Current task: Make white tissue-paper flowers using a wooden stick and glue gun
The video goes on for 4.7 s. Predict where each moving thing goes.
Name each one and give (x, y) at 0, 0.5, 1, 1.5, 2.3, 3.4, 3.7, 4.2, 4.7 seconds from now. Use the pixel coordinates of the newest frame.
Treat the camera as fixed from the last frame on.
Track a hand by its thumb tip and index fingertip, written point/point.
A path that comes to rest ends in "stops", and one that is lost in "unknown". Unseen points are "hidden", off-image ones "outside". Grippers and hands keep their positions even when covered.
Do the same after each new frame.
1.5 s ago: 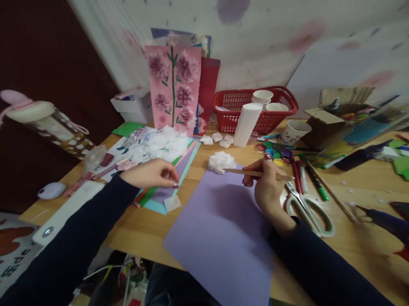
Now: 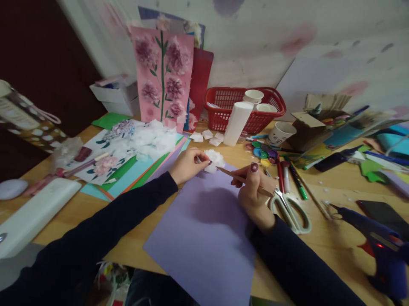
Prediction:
wooden stick: (242, 179) (230, 174) (227, 171) (237, 173) (229, 170) (228, 170) (225, 170) (228, 169) (236, 169)
left hand: (208, 163)/(208, 163) (204, 177)/(201, 154) (201, 192)/(198, 153) (200, 192)/(196, 151) (200, 192)/(198, 153) (201, 192)/(201, 153) (205, 190)/(210, 160) (207, 180)/(210, 165) (207, 175)/(210, 162)
right hand: (251, 167)/(231, 177) (231, 162)/(222, 171) (229, 157)/(220, 170) (247, 157)/(230, 170) (231, 155)/(222, 168) (233, 163)/(226, 170) (229, 162)/(225, 174) (231, 157)/(227, 171) (243, 156)/(234, 168)

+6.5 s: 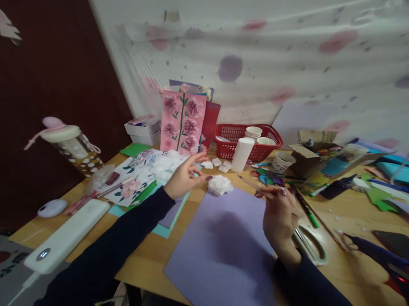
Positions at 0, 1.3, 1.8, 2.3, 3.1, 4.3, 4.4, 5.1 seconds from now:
wooden stick: (257, 189) hidden (244, 188) hidden hidden (245, 199) (241, 197) (245, 198)
small white tissue square: hidden hidden hidden hidden hidden (205, 197) (211, 198) (219, 190)
left hand: (204, 174)/(202, 157) (203, 205)/(218, 202) (128, 177)/(125, 151) (180, 175)/(207, 183) (109, 147)/(110, 152) (202, 194)/(202, 182) (210, 196)/(210, 185) (219, 186)/(223, 178)
right hand: (284, 190)/(267, 189) (219, 191)/(205, 199) (255, 187)/(240, 194) (220, 182)/(206, 184) (246, 205)/(245, 199) (243, 191)/(239, 200) (240, 191)/(236, 200) (243, 189)/(237, 198)

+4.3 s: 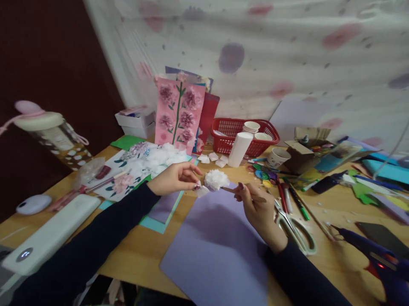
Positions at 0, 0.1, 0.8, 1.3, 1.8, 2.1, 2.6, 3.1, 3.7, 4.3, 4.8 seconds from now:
wooden stick: (242, 194) (238, 192) (242, 192) (238, 193) (231, 187) (235, 187) (233, 187) (233, 184) (244, 183) (237, 182) (234, 184)
small white tissue square: (202, 191) (207, 192) (215, 185) (216, 184) hidden hidden hidden hidden hidden hidden hidden
left hand: (199, 188)/(198, 176) (207, 190)/(207, 179) (215, 180)/(219, 172) (215, 179)/(218, 171) (207, 204)/(208, 163) (207, 205)/(207, 162) (207, 202)/(207, 163) (207, 204)/(208, 163) (207, 204)/(207, 164) (206, 204)/(211, 166) (213, 205)/(217, 180)
right hand: (241, 185)/(236, 195) (237, 186)/(233, 194) (240, 184)/(234, 192) (231, 187)/(228, 195) (226, 181)/(225, 190) (235, 179)/(229, 187) (230, 178)/(225, 186) (231, 176)/(227, 187) (250, 173)/(240, 182) (241, 171)/(232, 180) (233, 174)/(227, 182)

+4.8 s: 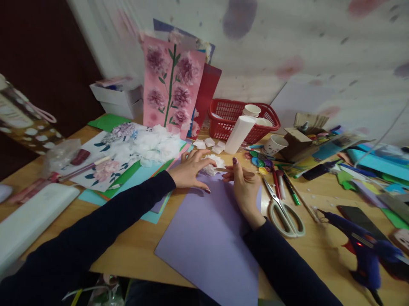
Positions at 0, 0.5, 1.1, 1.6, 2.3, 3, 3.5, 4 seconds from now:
wooden stick: (234, 172) (236, 175) (233, 176) (231, 173) (235, 172) (242, 171) (232, 173) (241, 172)
left hand: (210, 193)/(215, 167) (212, 189)/(214, 169) (213, 175)/(214, 167) (215, 166)/(216, 168) (216, 165)/(216, 166) (212, 164)/(214, 166) (208, 164)/(217, 158) (207, 167)/(218, 156)
right hand: (235, 161)/(226, 169) (234, 164)/(225, 172) (227, 175)/(225, 176) (231, 173)/(231, 174) (237, 170)/(236, 173) (244, 168)/(242, 171) (231, 174)/(230, 176) (243, 167)/(240, 172)

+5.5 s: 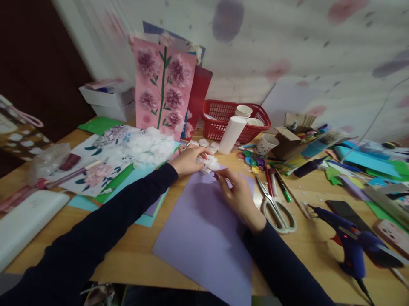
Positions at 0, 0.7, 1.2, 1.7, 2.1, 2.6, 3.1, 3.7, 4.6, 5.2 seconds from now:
wooden stick: (219, 174) (231, 172) (219, 171) (219, 170) (211, 160) (222, 160) (222, 161) (234, 160) (253, 160) (230, 165)
left hand: (203, 165)/(211, 156) (202, 162)/(209, 155) (204, 163)/(209, 156) (203, 159)/(208, 155) (198, 162)/(207, 155) (198, 165)/(208, 156) (207, 162)/(209, 161) (203, 159)/(208, 158) (179, 129)/(180, 134) (194, 168)/(192, 155)
right hand: (219, 177)/(215, 178) (236, 168)/(229, 171) (223, 173)/(218, 174) (215, 169)/(212, 173) (211, 154)/(211, 165) (223, 154)/(224, 160) (226, 156)/(224, 162) (242, 153)/(235, 158) (261, 153)/(250, 158) (233, 161)/(225, 169)

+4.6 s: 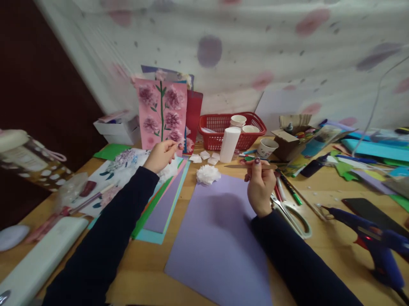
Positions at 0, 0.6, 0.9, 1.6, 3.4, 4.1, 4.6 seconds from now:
wooden stick: (251, 167) (229, 175) (225, 177) (230, 177) (239, 174) (239, 174) (234, 178)
left hand: (178, 147)/(180, 151) (196, 181)/(193, 169) (198, 188)/(192, 171) (200, 196)/(192, 172) (140, 158)/(142, 154) (135, 152)/(135, 153) (173, 157)/(172, 152)
right hand: (256, 160)/(248, 165) (231, 171)/(226, 179) (226, 173)/(223, 180) (232, 172)/(226, 178) (245, 167)/(237, 174) (245, 167)/(237, 174) (237, 171)/(230, 178)

